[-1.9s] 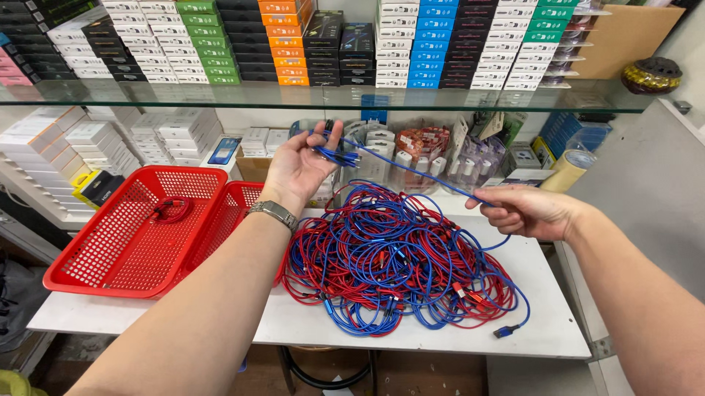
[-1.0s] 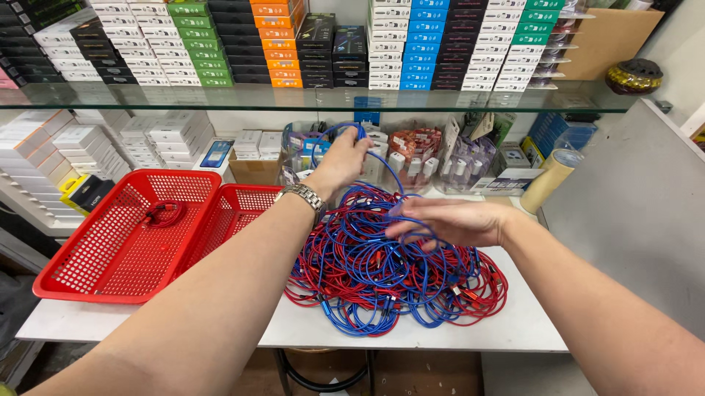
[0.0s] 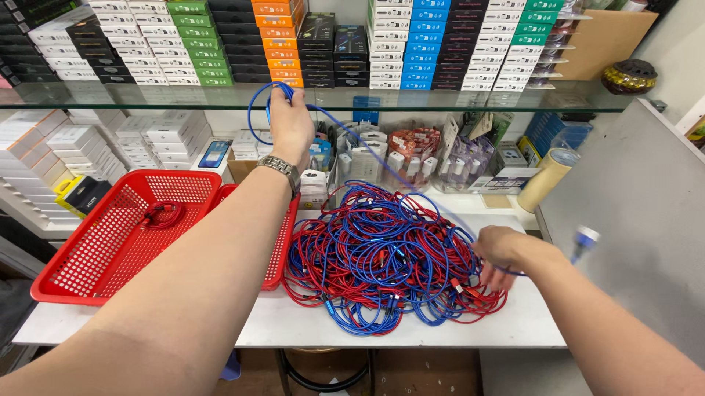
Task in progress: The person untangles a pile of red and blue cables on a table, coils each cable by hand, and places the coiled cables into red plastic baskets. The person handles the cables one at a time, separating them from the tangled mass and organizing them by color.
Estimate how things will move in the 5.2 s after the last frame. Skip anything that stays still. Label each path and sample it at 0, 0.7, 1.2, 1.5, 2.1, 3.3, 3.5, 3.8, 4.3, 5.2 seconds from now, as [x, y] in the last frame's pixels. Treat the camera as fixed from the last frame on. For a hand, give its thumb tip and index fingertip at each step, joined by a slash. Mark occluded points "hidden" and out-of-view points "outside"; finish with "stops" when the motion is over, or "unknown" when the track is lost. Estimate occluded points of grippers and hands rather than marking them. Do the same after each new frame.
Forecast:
blue charging cable: [275, 103] [332, 151] [342, 161] [351, 165] [354, 142] [360, 164] [378, 174] [404, 189] [362, 133] [393, 165]
left hand: [299, 90]/[299, 93] [322, 114]/[331, 115] [319, 117]/[336, 122] [341, 132]/[367, 139] [337, 100]/[353, 93] [372, 136]/[384, 132] [388, 171]/[393, 174] [414, 156]/[445, 175] [370, 117]/[370, 102] [385, 126]/[411, 126]
right hand: [477, 249]/[482, 262] [409, 208]/[400, 226] [377, 204]/[364, 215] [400, 162]/[390, 170] [350, 250]/[347, 259] [380, 215]/[367, 231] [425, 170]/[415, 180] [446, 166]/[438, 174] [371, 227]/[363, 225] [410, 186]/[406, 192]

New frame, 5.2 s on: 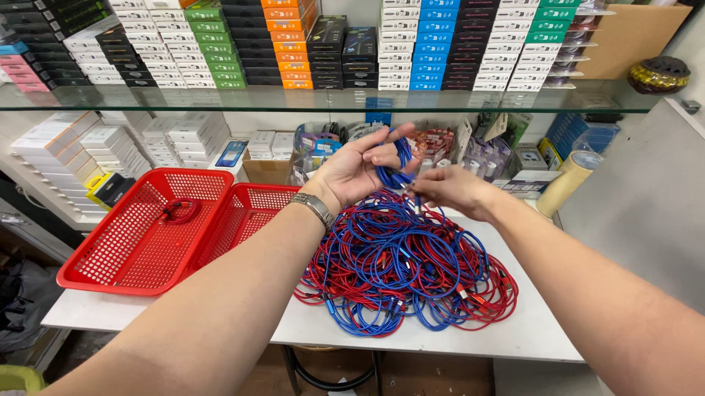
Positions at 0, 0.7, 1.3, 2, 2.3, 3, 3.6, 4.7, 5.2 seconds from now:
blue charging cable: [397, 165] [379, 161] [392, 173] [415, 173] [397, 176] [323, 192] [262, 206] [258, 218] [258, 218]
left hand: [386, 125]/[412, 126] [371, 133]/[379, 142] [407, 137]/[407, 163] [400, 162]/[411, 164] [391, 162]/[393, 163] [307, 177]/[315, 180] [238, 195]/[240, 187] [299, 181]/[305, 181] [405, 207]/[410, 207]
right hand: [414, 186]/[411, 192] [397, 182]/[394, 177] [411, 165]/[416, 157] [423, 152]/[423, 157] [404, 161]/[405, 161] [339, 187]/[338, 183] [272, 214]/[278, 213] [310, 181]/[311, 184] [438, 245]/[454, 238]

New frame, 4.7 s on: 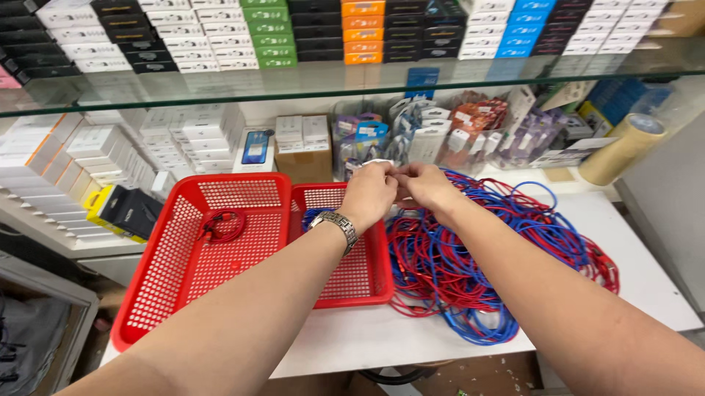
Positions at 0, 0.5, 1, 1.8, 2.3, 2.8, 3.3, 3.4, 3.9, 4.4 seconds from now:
blue charging cable: hidden [529, 199] [548, 153] [603, 131] [500, 199] [471, 205] [442, 118] [460, 116] [517, 176] [490, 175]
left hand: [392, 177]/[393, 175] [518, 197]/[519, 196] [522, 209]/[509, 204] [515, 165]/[509, 193] [494, 118]/[522, 120] [456, 107]/[501, 115] [316, 104]/[345, 110] [298, 122]/[328, 122] [502, 158]/[484, 185] [462, 128]/[457, 151]
right hand: [396, 174]/[391, 177] [551, 235]/[562, 224] [620, 79]/[598, 95] outside [531, 259]/[502, 225] [517, 221]/[491, 219] [573, 124]/[553, 134] [606, 107]/[577, 122] [579, 177]/[553, 197] [648, 241]/[596, 234]

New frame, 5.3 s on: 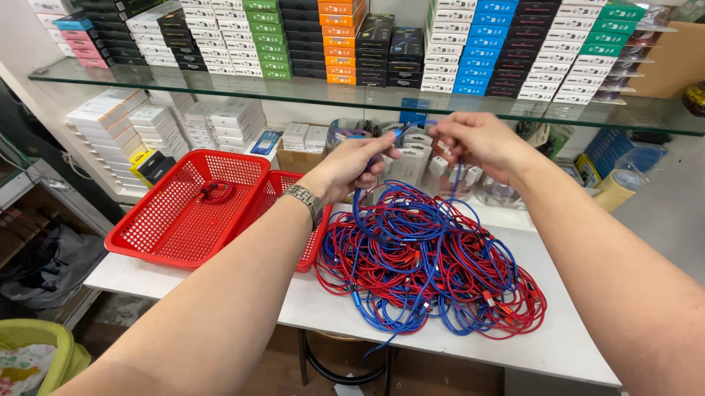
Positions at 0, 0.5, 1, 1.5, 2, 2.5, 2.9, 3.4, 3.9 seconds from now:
blue charging cable: [380, 165] [399, 125] [380, 149] [424, 157] [367, 168] [411, 175] [386, 124] [425, 184] [368, 156]
left hand: [389, 138]/[394, 160] [375, 88]/[393, 82] [391, 111]/[401, 120] [426, 119]/[456, 150] [382, 141]/[391, 134] [425, 143]/[457, 153] [401, 102]/[404, 84] [445, 141]/[478, 169] [391, 137]/[398, 156]
right hand: [443, 125]/[434, 132] [457, 145]/[451, 148] [401, 189]/[384, 203] [476, 109]/[481, 126] [389, 210]/[370, 233] [477, 151]/[471, 156] [407, 205]/[398, 228] [485, 148]/[476, 155] [413, 212]/[400, 231]

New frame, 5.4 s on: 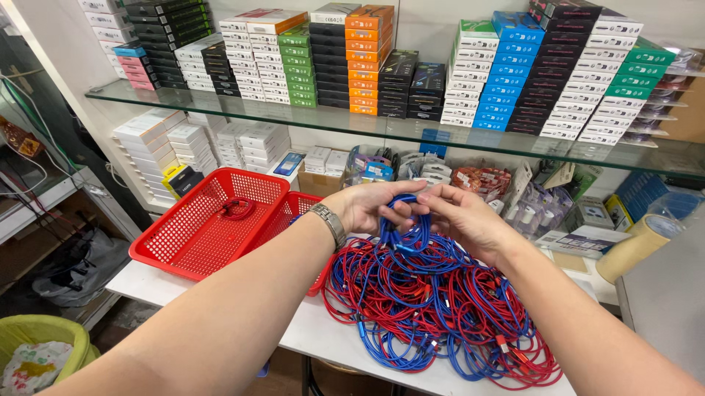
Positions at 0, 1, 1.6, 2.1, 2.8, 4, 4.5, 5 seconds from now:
blue charging cable: [404, 223] [396, 205] [364, 205] [313, 213] [308, 221] stops
left hand: [425, 178]/[426, 210] [399, 190]/[392, 200] [361, 193]/[358, 197] [293, 218]/[296, 217] [300, 228]/[299, 225] [455, 223]/[468, 221] [476, 249]/[480, 256] [484, 288]/[486, 291]
right hand: [427, 198]/[425, 201] [404, 199]/[414, 188] [393, 195]/[387, 195] [330, 208]/[334, 204] [327, 224]/[326, 214] [495, 263]/[492, 270] [514, 282]/[517, 284] [551, 258]/[553, 267]

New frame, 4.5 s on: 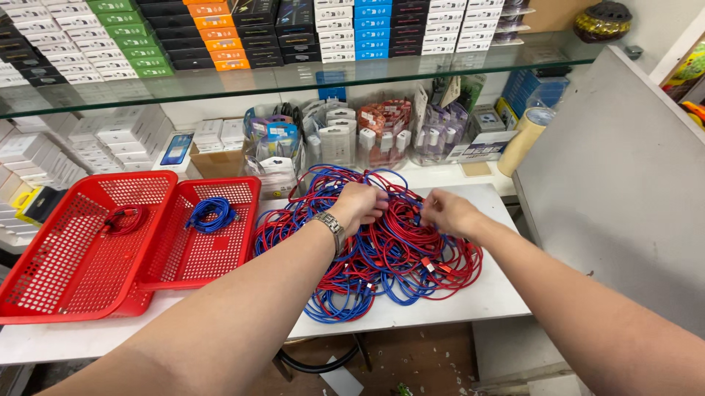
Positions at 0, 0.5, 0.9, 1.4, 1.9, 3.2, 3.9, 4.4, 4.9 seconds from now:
red charging cable: hidden hidden hidden [384, 195] [373, 159] [344, 192] [345, 181] [355, 178] [383, 182]
left hand: [382, 192]/[388, 197] [398, 227]/[401, 228] [371, 191]/[371, 170] [366, 207]/[365, 212] [356, 122]/[372, 138] [333, 164]/[342, 180] [338, 177]/[343, 182] [334, 154]/[352, 165] [348, 163]/[352, 163]
right hand: [422, 213]/[425, 214] [442, 185]/[446, 192] [420, 241]/[420, 252] [397, 198]/[404, 186] [388, 146]/[379, 149] [442, 189]/[456, 192] [377, 166]/[376, 175] [361, 198]/[356, 199] [425, 176]/[421, 181]

